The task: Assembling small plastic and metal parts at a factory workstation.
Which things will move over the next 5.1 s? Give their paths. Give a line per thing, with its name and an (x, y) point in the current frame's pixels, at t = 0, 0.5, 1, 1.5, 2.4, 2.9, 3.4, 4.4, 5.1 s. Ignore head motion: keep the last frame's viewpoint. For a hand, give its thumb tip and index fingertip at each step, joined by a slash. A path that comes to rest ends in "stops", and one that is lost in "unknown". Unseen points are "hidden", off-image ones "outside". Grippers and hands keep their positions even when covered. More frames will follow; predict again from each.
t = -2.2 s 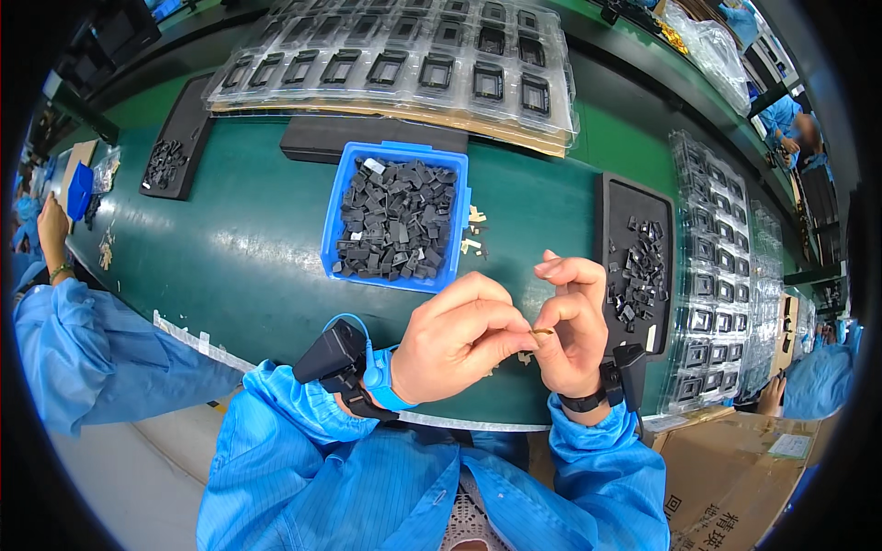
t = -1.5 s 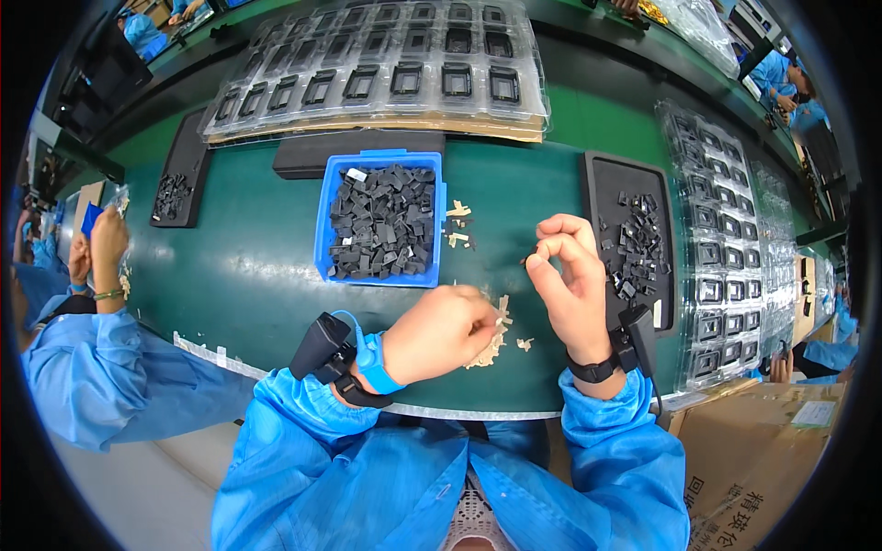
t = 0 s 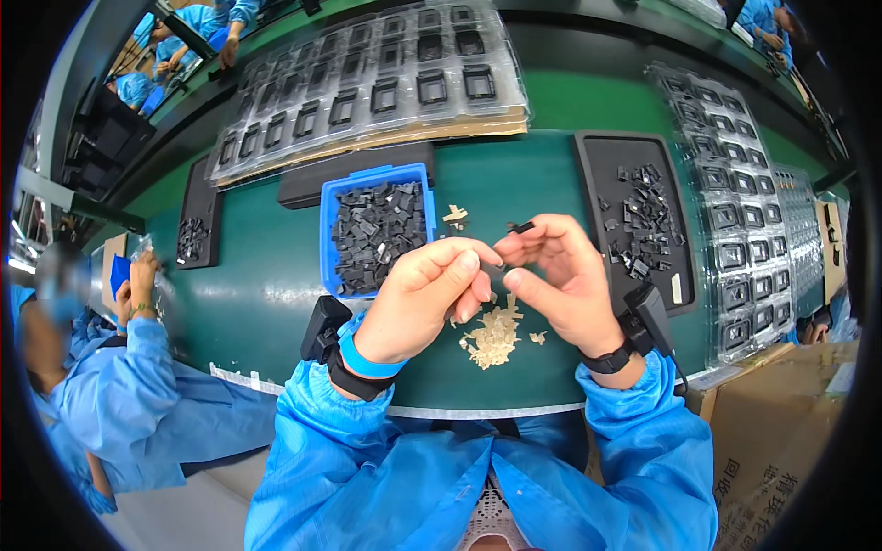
small black and copper adhesive flex strip: (521, 227) (514, 239) (513, 236) (509, 263) (505, 269) stops
left hand: (469, 257)/(495, 255) (485, 270)/(494, 268) (483, 274)/(495, 260) (480, 275)/(486, 261) stops
right hand: (508, 276)/(519, 232) (507, 280)/(515, 241) (509, 275)/(515, 240) (515, 274)/(523, 271) (515, 279)/(524, 275) (513, 280)/(525, 276) (514, 280)/(526, 275) (508, 281)/(522, 276) (510, 275)/(524, 268)

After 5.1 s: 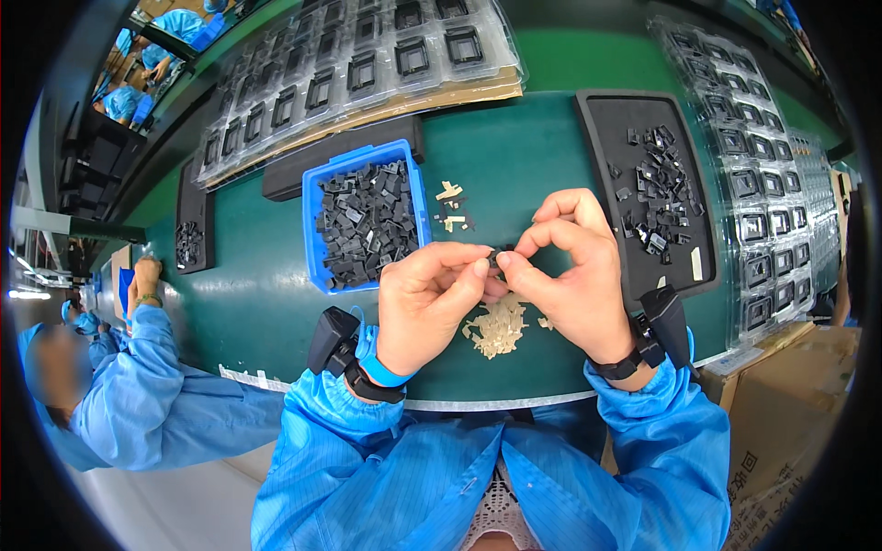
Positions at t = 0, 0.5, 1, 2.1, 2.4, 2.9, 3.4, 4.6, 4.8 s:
right hand: (510, 259)/(526, 250) (514, 259)/(519, 251) (511, 262)/(528, 255) (512, 256)/(507, 253) (509, 263)/(516, 260) (512, 260)/(523, 253) (503, 262)/(504, 259) (507, 260)/(504, 261) (495, 273)/(499, 268)

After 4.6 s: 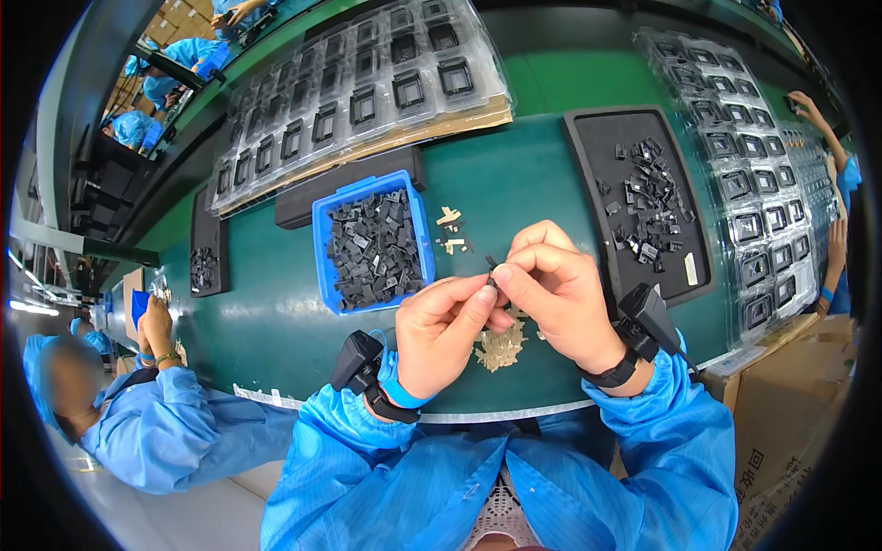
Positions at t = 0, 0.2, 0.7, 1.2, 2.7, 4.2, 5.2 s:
small black and copper adhesive flex strip: (491, 263) (491, 261) (500, 280) (503, 283) hidden (494, 289) (500, 290)
left hand: (489, 297)/(499, 282) (481, 294)/(491, 279) (479, 295)/(483, 276) (488, 298)/(458, 232) (520, 308)/(527, 301) (488, 298)/(491, 297) (487, 296)/(487, 294)
right hand: (502, 279)/(499, 280) (491, 291)/(494, 286) (510, 269)/(501, 286) (506, 263)/(510, 278) (494, 240)/(502, 236) (503, 291)/(508, 283) (516, 283)/(511, 277)

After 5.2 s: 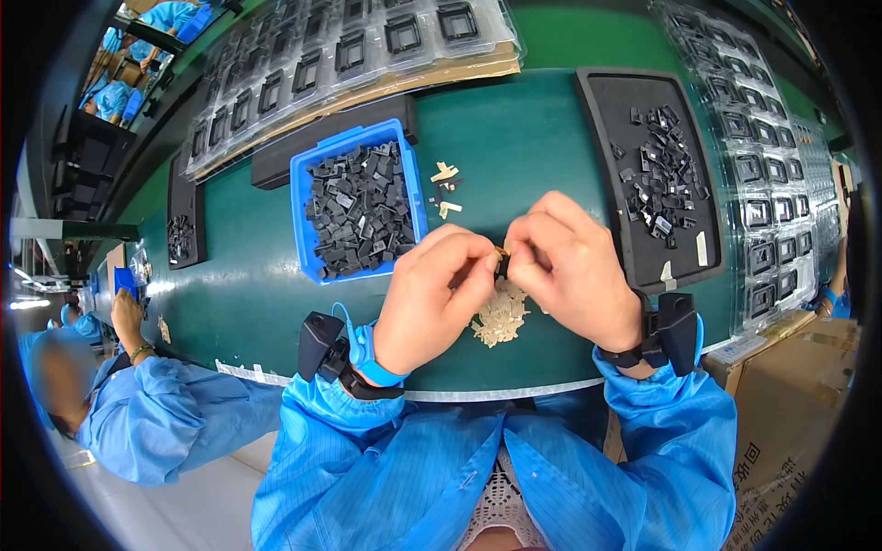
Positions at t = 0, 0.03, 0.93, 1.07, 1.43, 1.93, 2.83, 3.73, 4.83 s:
small black and copper adhesive flex strip: (502, 256) (503, 250) (508, 280) (511, 281) (529, 288) (534, 293) (529, 215) (536, 208) (543, 210)
small black plastic housing: hidden hidden hidden hidden hidden hidden hidden (519, 259) (508, 244)
left hand: (486, 262)/(487, 260) (485, 260)/(485, 258) (487, 268)/(492, 292) (488, 266)/(496, 292) (515, 302)/(509, 280) (518, 307)/(510, 294) (500, 307)/(494, 299) (502, 260)/(501, 269) (484, 252)/(493, 233)
right hand: (520, 248)/(515, 242) (522, 247)/(517, 240) (509, 275)/(508, 258) (511, 275)/(509, 260) (516, 286)/(525, 277) (514, 295)/(530, 284) (534, 220)/(551, 218) (517, 284)/(524, 197) (516, 257)/(531, 202)

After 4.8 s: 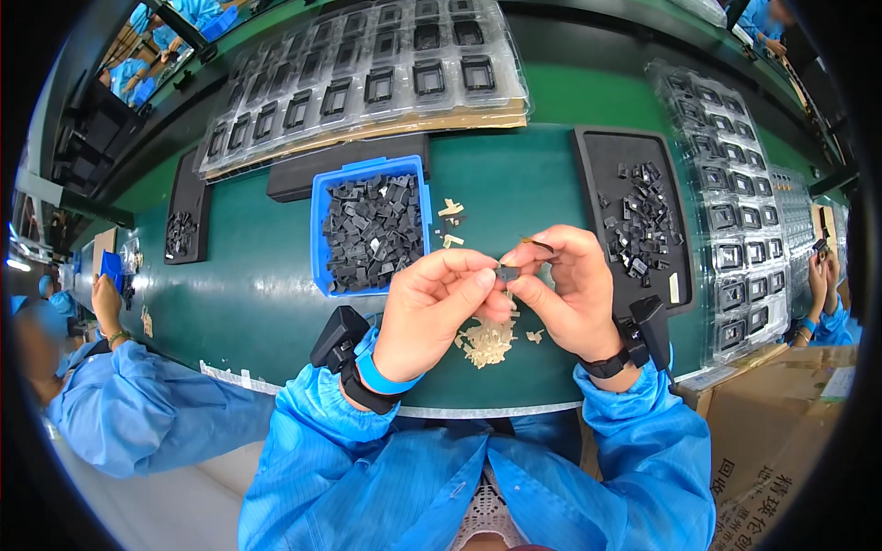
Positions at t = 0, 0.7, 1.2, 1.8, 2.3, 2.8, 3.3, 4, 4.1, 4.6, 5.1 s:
small black and copper adhesive flex strip: (539, 245) (512, 267) (503, 270) (502, 269) (499, 271) (498, 273) (501, 263) (502, 275) (499, 274) (494, 271) (502, 262)
left hand: (485, 278)/(494, 263) (479, 275)/(479, 262) (482, 284)/(481, 272) (481, 283)/(480, 273) (479, 286)/(477, 274) (479, 286)/(478, 277) (474, 277)/(475, 266) (479, 282)/(489, 270) (475, 279)/(485, 267) (470, 273)/(481, 263) (483, 291)/(490, 277)
right hand: (512, 285)/(530, 238) (515, 277)/(528, 272) (514, 281)/(527, 277) (516, 279)/(526, 276) (512, 280)/(525, 275) (507, 282)/(522, 278) (524, 256)/(524, 254) (513, 281)/(511, 288) (517, 283)/(509, 289) (512, 285)/(502, 283) (508, 277)/(509, 283)

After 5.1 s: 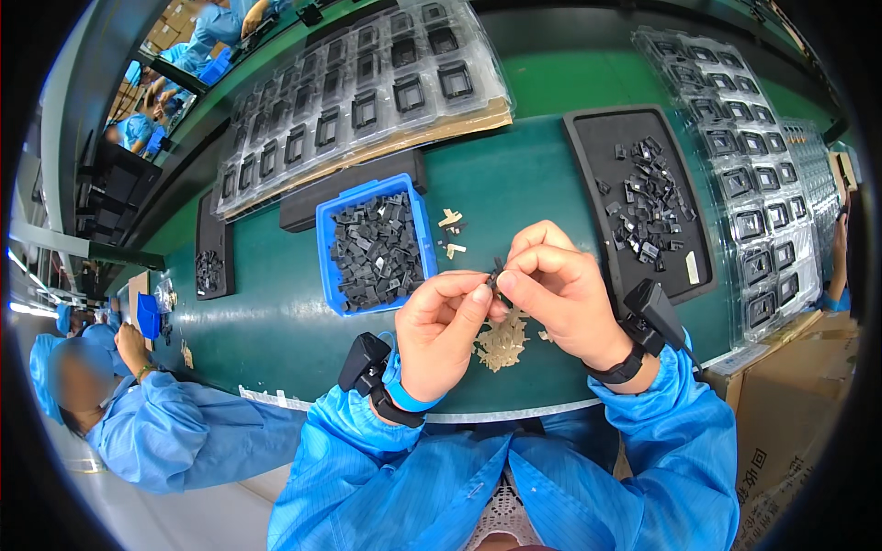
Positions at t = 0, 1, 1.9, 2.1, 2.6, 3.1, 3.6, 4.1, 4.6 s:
small flex strip with beige backing: (455, 249) (455, 249) (455, 249) (455, 249) (469, 253) (486, 257) (502, 286) stops
left hand: (481, 298)/(487, 284) (488, 300)/(484, 276) (525, 314)/(522, 295) (539, 328)/(532, 311) (555, 361)/(547, 348) (494, 293)/(480, 264) (499, 299)/(498, 297) (493, 296)/(494, 293) (496, 303)/(497, 295)
right hand: (502, 282)/(505, 288) (510, 270)/(505, 284) (616, 204)/(626, 206) (618, 200)/(632, 191) (466, 247)/(472, 238) (501, 251)/(509, 252) (512, 282)/(517, 280) (512, 290)/(511, 282) (515, 297)/(519, 293)

